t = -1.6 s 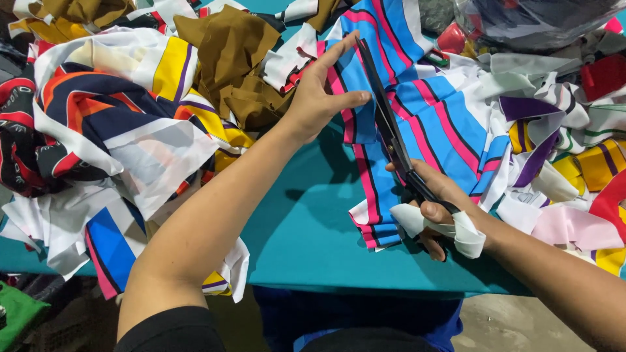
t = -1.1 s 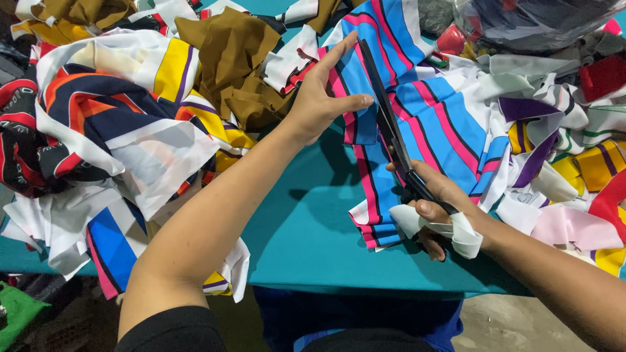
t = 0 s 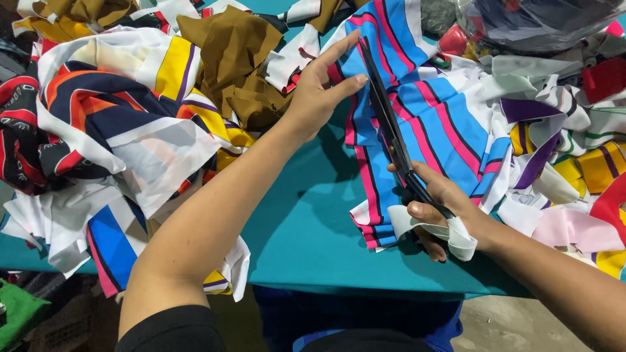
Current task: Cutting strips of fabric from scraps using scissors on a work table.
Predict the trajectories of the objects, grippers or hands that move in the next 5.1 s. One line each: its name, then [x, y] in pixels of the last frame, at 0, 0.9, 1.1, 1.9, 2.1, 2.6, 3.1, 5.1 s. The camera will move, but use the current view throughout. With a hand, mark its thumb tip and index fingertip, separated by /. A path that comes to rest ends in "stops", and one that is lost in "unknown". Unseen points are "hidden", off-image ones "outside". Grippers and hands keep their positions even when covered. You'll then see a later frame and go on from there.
large black scissors: [397, 154] [396, 152] [430, 157] [426, 83] [482, 67] [484, 62] [449, 64] [444, 70]
blue and pink striped fabric: [416, 122] [417, 125] [401, 121] [393, 109] [403, 104] [402, 108] [407, 133] [408, 136]
left hand: [361, 82]/[357, 36] [354, 81]/[351, 35] [315, 46]/[328, 35] [333, 66]/[335, 44] [337, 78]/[338, 42] [422, 193]/[434, 156] [366, 117]/[359, 93] [283, 26]/[293, 21]
right hand: [411, 207]/[385, 172] [410, 211]/[393, 163] [436, 229]/[443, 157] [436, 144]/[450, 85] [475, 133]/[505, 73] [450, 124]/[501, 51] [435, 122]/[464, 69] [431, 126]/[464, 68]

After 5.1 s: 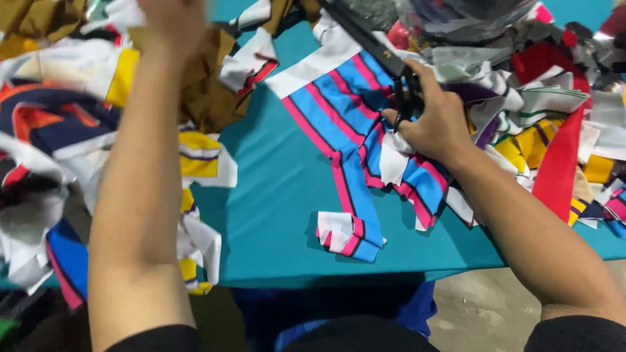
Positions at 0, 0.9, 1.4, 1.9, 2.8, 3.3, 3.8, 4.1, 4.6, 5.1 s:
large black scissors: [389, 63] [375, 83] [448, 56] [389, 82] [391, 68] [419, 26] [387, 25] [344, 41] [347, 40] [382, 32]
blue and pink striped fabric: [364, 127] [353, 131] [368, 128] [363, 131] [364, 123] [368, 129] [367, 130] [371, 149] [369, 148] [370, 141]
left hand: [234, 29]/[244, 23] [321, 123]/[285, 123] [338, 118]/[305, 60] [325, 119]/[341, 90] [315, 102]/[338, 94] [312, 126]/[347, 117] [318, 128]/[355, 117] [329, 141]/[359, 114] [337, 138]/[357, 121] [336, 136]/[354, 145]
right hand: [384, 117]/[407, 60] [383, 134]/[390, 83] [409, 103]/[448, 56] [390, 136]/[399, 79] [394, 122]/[407, 66] [403, 90]/[423, 12] [380, 84]/[387, 23] [317, 83]/[333, 35] [326, 59]/[332, 44] [351, 59]/[362, 25]

